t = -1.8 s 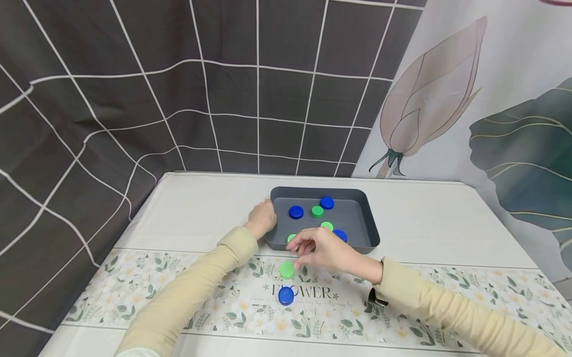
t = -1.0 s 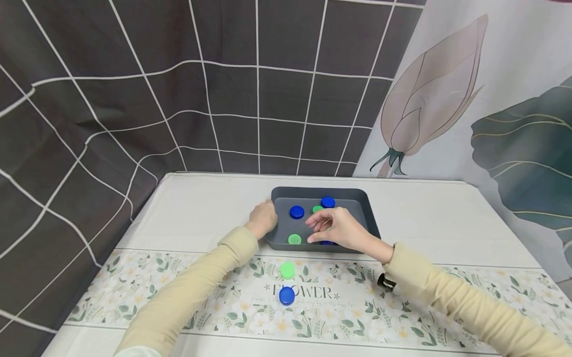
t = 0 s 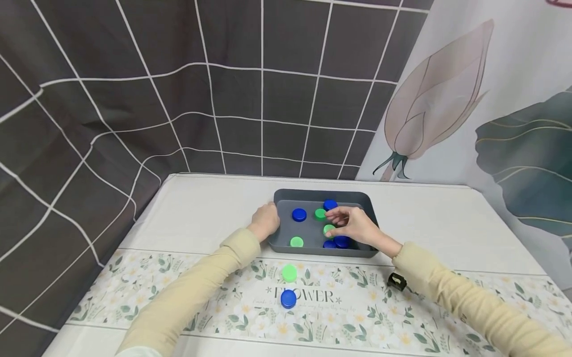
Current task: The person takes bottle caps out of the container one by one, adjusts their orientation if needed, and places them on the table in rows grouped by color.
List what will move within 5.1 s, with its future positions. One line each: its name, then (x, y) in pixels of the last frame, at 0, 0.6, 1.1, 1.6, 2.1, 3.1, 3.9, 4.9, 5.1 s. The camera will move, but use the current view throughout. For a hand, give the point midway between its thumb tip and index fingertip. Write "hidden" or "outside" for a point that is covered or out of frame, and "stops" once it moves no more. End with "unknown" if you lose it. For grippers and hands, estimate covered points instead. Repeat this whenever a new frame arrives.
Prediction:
light green bottle cap: (329, 230) (330, 230) (330, 231) (330, 229) (331, 228) (324, 235) (314, 261) (312, 273) (312, 273)
right hand: (330, 225) (333, 229) (333, 231) (333, 231) (333, 230) (327, 237) (316, 265) (314, 278) (314, 278)

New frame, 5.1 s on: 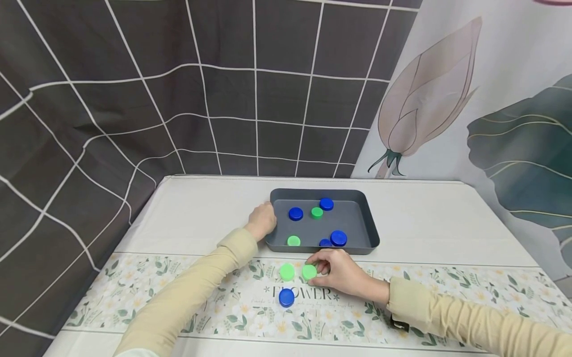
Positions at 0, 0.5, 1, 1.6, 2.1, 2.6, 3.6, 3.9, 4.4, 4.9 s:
right hand: (311, 277) (311, 277) (309, 276) (311, 269) (312, 256) (317, 241) (335, 225) (340, 229) (341, 236) (341, 239)

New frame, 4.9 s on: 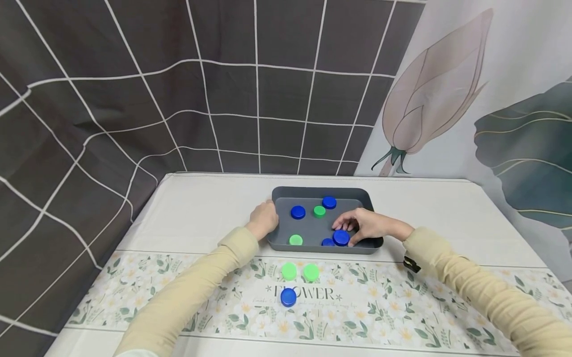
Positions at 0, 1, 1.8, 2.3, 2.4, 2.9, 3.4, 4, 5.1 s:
large blue bottle cap: (341, 237) (340, 234) (339, 228) (336, 232) (335, 235) (328, 257) (320, 281) (316, 293) (315, 297)
right hand: (344, 239) (343, 238) (342, 231) (340, 236) (339, 240) (330, 261) (323, 285) (318, 299) (316, 303)

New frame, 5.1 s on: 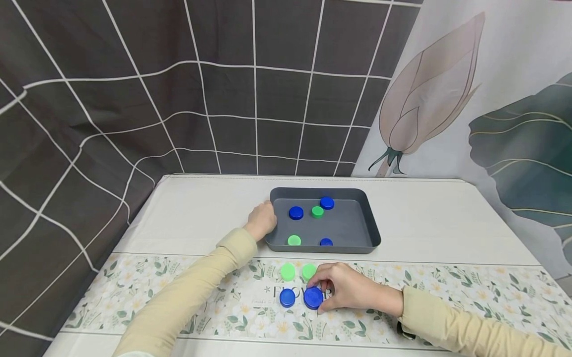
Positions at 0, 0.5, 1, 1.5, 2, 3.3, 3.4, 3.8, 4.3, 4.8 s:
right hand: (315, 303) (315, 303) (316, 290) (325, 253) (332, 234) (331, 218) (330, 217) (327, 211) (325, 211) (322, 213)

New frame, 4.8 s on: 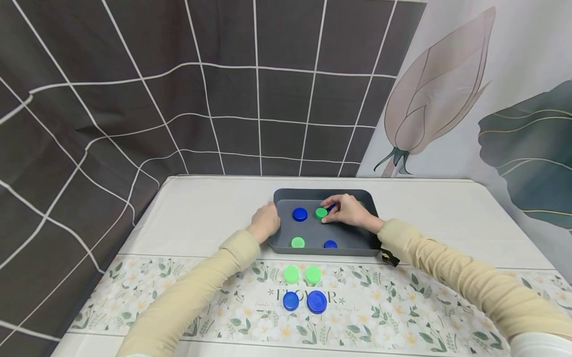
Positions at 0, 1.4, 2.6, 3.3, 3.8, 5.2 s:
darker green bottle cap: (322, 212) (323, 215) (332, 217) (336, 235) (334, 258) (333, 274)
right hand: (326, 214) (325, 218) (334, 220) (338, 239) (336, 262) (336, 280)

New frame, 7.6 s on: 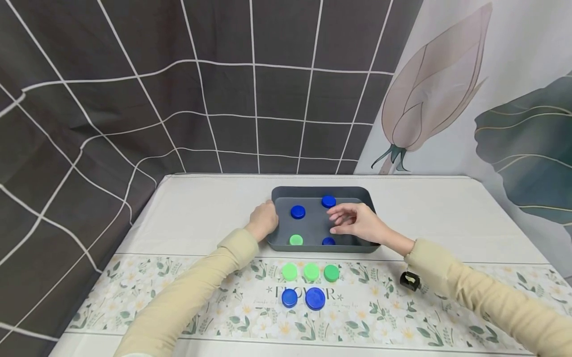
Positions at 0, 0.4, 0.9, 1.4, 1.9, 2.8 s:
right hand: (334, 224) (334, 228) (335, 238) stops

